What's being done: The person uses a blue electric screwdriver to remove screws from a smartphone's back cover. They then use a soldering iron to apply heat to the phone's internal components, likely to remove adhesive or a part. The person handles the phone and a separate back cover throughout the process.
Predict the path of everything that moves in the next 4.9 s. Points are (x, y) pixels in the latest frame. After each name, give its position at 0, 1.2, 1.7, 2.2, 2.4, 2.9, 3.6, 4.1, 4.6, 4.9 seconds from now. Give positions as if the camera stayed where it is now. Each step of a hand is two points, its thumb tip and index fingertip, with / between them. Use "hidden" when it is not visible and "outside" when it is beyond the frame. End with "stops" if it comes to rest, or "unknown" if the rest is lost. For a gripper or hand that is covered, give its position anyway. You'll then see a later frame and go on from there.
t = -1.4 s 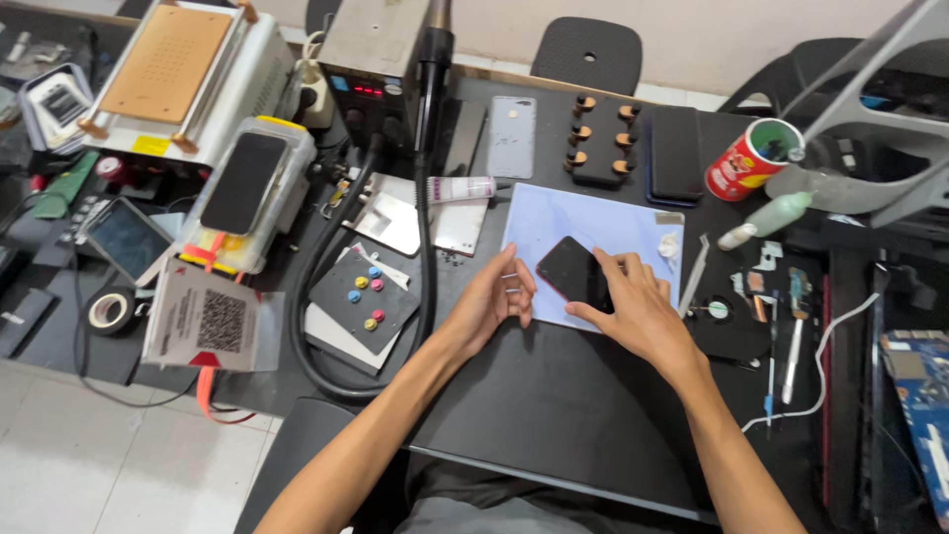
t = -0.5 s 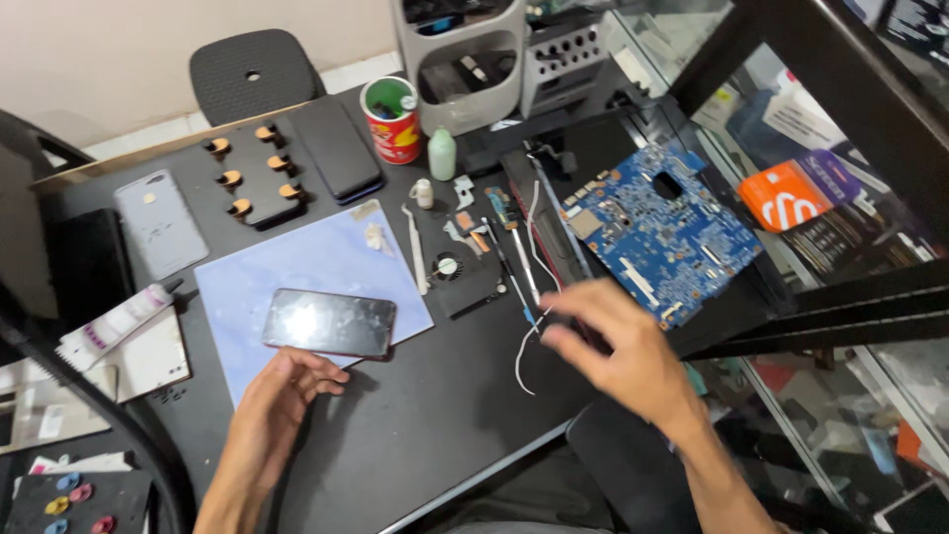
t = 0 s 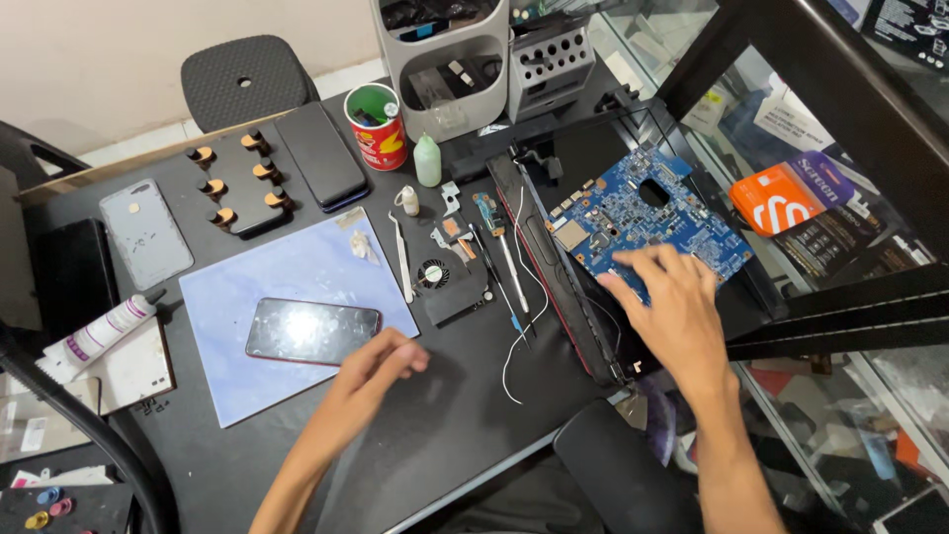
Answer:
left hand: (407, 346)/(421, 361) (281, 365)/(301, 369) (190, 369)/(266, 340) (155, 340)/(256, 278) (144, 343)/(256, 272) (154, 349)/(263, 282) (172, 353)/(282, 292) (179, 348)/(282, 294) (299, 340)/(357, 317) (372, 300)/(417, 290)
right hand: (605, 286)/(619, 259) (499, 278)/(508, 251) (309, 420)/(320, 447) (324, 376)/(309, 412) (310, 412)/(309, 425) (305, 424)/(307, 443) (307, 422)/(308, 445) (309, 426)/(311, 443) (505, 177)/(507, 171) (559, 110)/(566, 110)

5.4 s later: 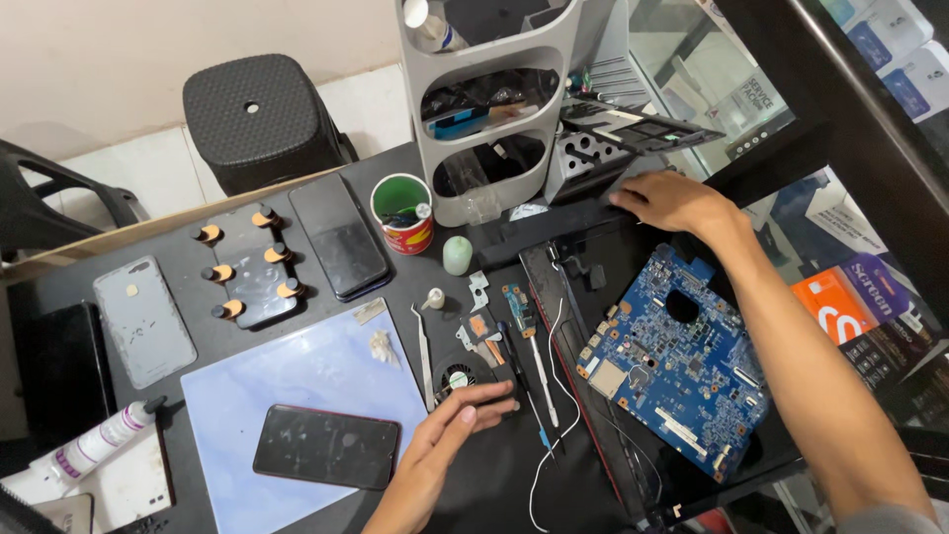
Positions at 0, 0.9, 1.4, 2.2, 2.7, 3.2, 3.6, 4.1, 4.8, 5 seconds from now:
blue electric screwdriver: hidden hidden hidden hidden hidden hidden hidden hidden (828, 442) (859, 480)
left hand: (469, 406)/(503, 389) (503, 409)/(530, 396) (493, 414)/(519, 401) (528, 423)/(548, 411) (568, 426)/(565, 388) (565, 429)/(572, 399) (577, 435)/(579, 409) (556, 414)/(562, 398) (546, 415)/(555, 404) (510, 394)/(538, 389)
right hand: (617, 198)/(619, 193) (636, 207)/(633, 183) (631, 201)/(638, 192) (744, 250)/(746, 236) (776, 313)/(762, 308) (793, 328)/(781, 314) (783, 317)/(767, 305) (827, 385)/(777, 363) (828, 484)/(848, 456) outside/(858, 506)

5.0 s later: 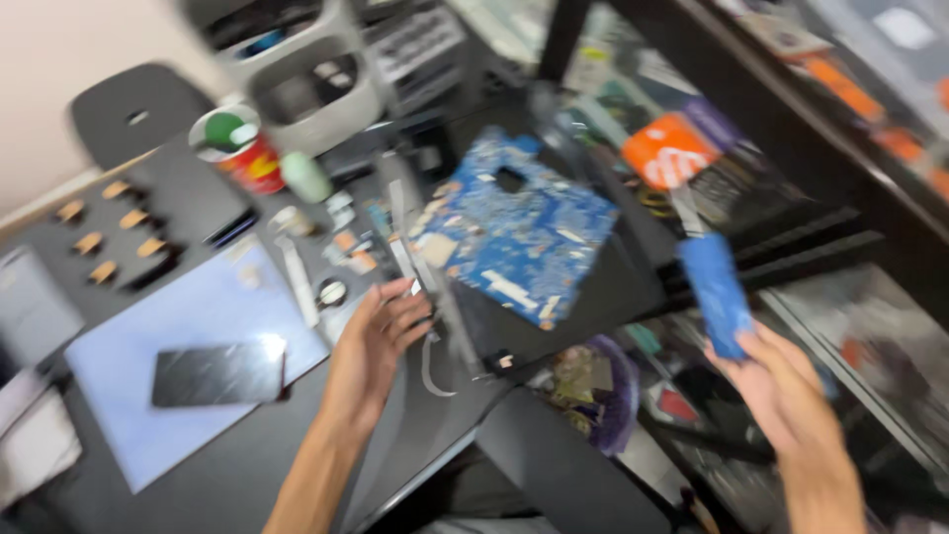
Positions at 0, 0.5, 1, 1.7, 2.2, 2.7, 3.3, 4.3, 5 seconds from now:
blue electric screwdriver: (716, 294) (436, 420) (345, 446) (344, 444) (343, 447) (344, 451) (339, 469) stops
left hand: (371, 292)/(410, 288) (135, 395)/(224, 326) (24, 469)/(120, 368) outside/(86, 364) outside/(86, 362) outside/(92, 363) outside/(70, 371) stops
right hand: (746, 338)/(724, 318) (441, 377)/(400, 406) (332, 477)/(330, 435) (331, 474)/(336, 433) (331, 477)/(332, 438) (332, 480)/(333, 440) (332, 500)/(328, 456) (328, 508)/(321, 463) (327, 502)/(321, 459)

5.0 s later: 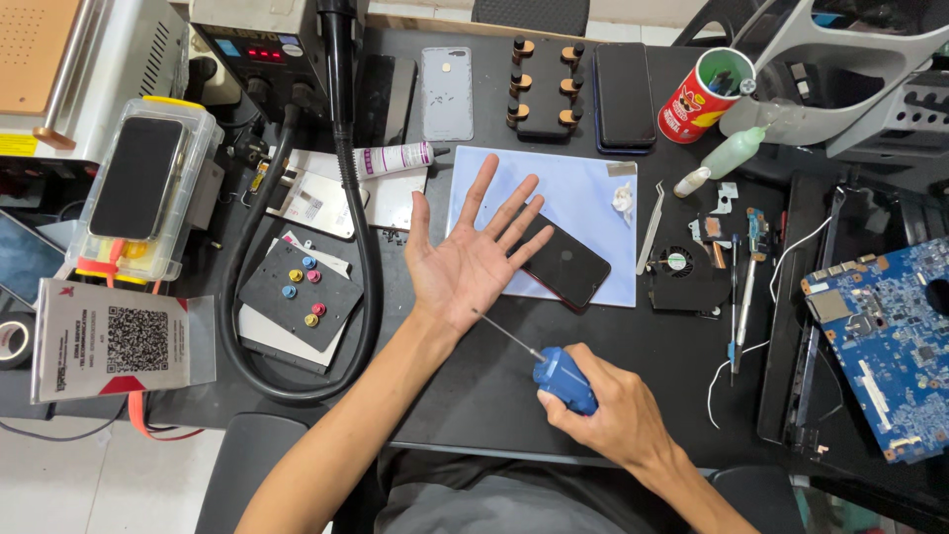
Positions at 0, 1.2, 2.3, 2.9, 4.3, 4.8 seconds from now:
red-framed smartphone: (555, 258) (555, 258) (549, 253) (542, 253) (521, 243) (530, 247)
blue electric screwdriver: (566, 381) (628, 333) (652, 337) (649, 338) (653, 360) (653, 360)
left hand: (409, 189)/(494, 157) (492, 204)/(535, 194) (557, 304)/(570, 265) (558, 266)/(551, 246) (494, 247)/(477, 220) (515, 264)/(515, 251)
right hand: (544, 397)/(561, 362) (604, 335)/(637, 308) (619, 330)/(667, 298) (618, 330)/(664, 296) (515, 281)/(541, 221) (524, 286)/(541, 225)

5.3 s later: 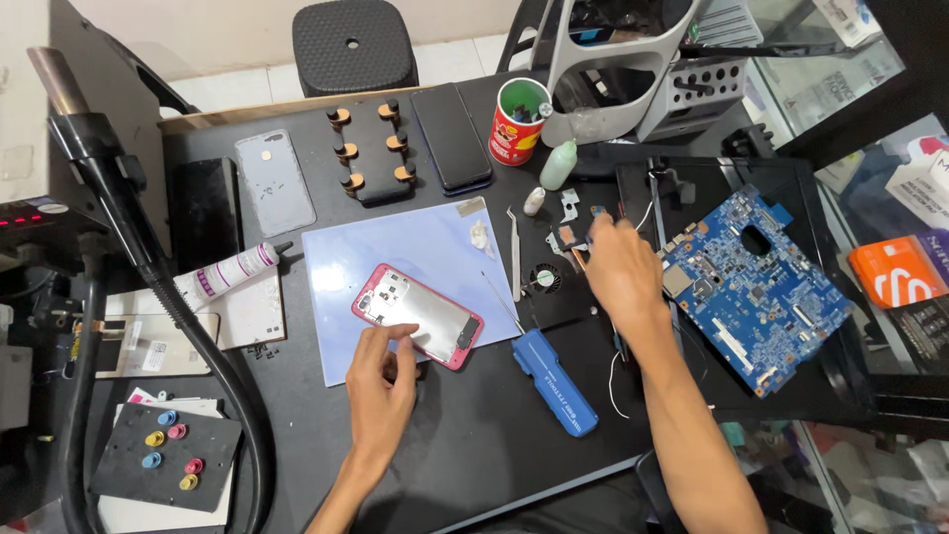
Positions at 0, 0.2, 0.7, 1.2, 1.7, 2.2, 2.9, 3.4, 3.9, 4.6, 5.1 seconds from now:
black precision screwdriver with blue tip: (605, 291) (605, 291) (605, 291) (605, 291) (605, 291) (611, 310) (508, 290) (486, 299) (515, 287) (499, 295) (534, 277)
silver precision screwdriver: (544, 111) (544, 111) (544, 111) (535, 116) (647, 72) (604, 145) (528, 275) (505, 274) (547, 252) (530, 273) (584, 253)
left hand: (409, 341)/(415, 331) (413, 344)/(420, 334) (403, 340)/(410, 329) (408, 341)/(415, 330) (407, 343)/(414, 333) (416, 346)/(423, 334) (456, 380)/(457, 350) (450, 380)/(448, 382) (454, 378)/(450, 389) (445, 369)/(460, 388) (439, 362)/(465, 355)
right hand: (601, 238)/(601, 231) (570, 240)/(588, 227) (547, 128)/(539, 104) (532, 136)/(538, 112) (670, 55)/(673, 49) (605, 258)/(612, 217) (505, 287)/(521, 276) (485, 289)/(482, 279) (525, 266)/(523, 260) (508, 285)/(499, 269) (561, 250)/(559, 238)

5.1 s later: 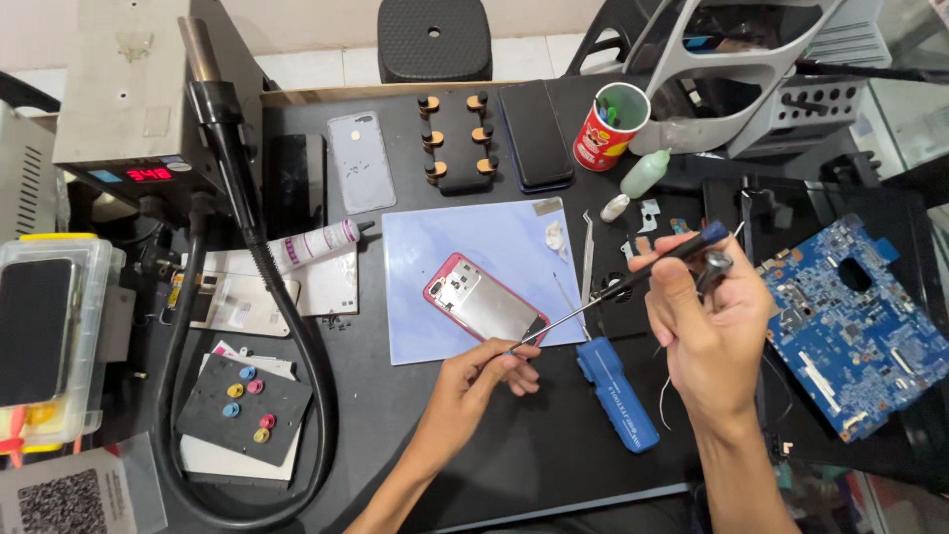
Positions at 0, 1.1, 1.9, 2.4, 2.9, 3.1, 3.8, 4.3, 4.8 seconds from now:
black precision screwdriver with blue tip: (626, 283) (595, 281) (582, 274) (618, 137) (662, 81) (675, 69) (613, 108) (613, 108) hidden
silver precision screwdriver: (713, 267) (658, 259) (641, 257) (737, 256) (790, 267) (792, 267) (770, 264) (780, 260) (794, 261)
metal tweezers: (587, 257) (587, 257) (587, 257) (587, 257) (587, 257) (587, 257) (588, 253) (622, 194) hidden
left hand: (512, 355)/(537, 352) (510, 364)/(533, 353) (491, 352)/(507, 363) (534, 179)/(529, 181) (675, 64)/(658, 58) (667, 18)/(645, 26) (594, 221)/(587, 181) (624, 196)/(617, 150) (637, 92)/(641, 62)
right hand: (668, 260)/(665, 247) (618, 249)/(621, 245) (596, 258)/(600, 250) (698, 250)/(703, 230) (753, 260)/(752, 248) (749, 258)/(749, 247) (732, 257)/(734, 244) (741, 252)/(740, 243) (754, 251)/(759, 239)

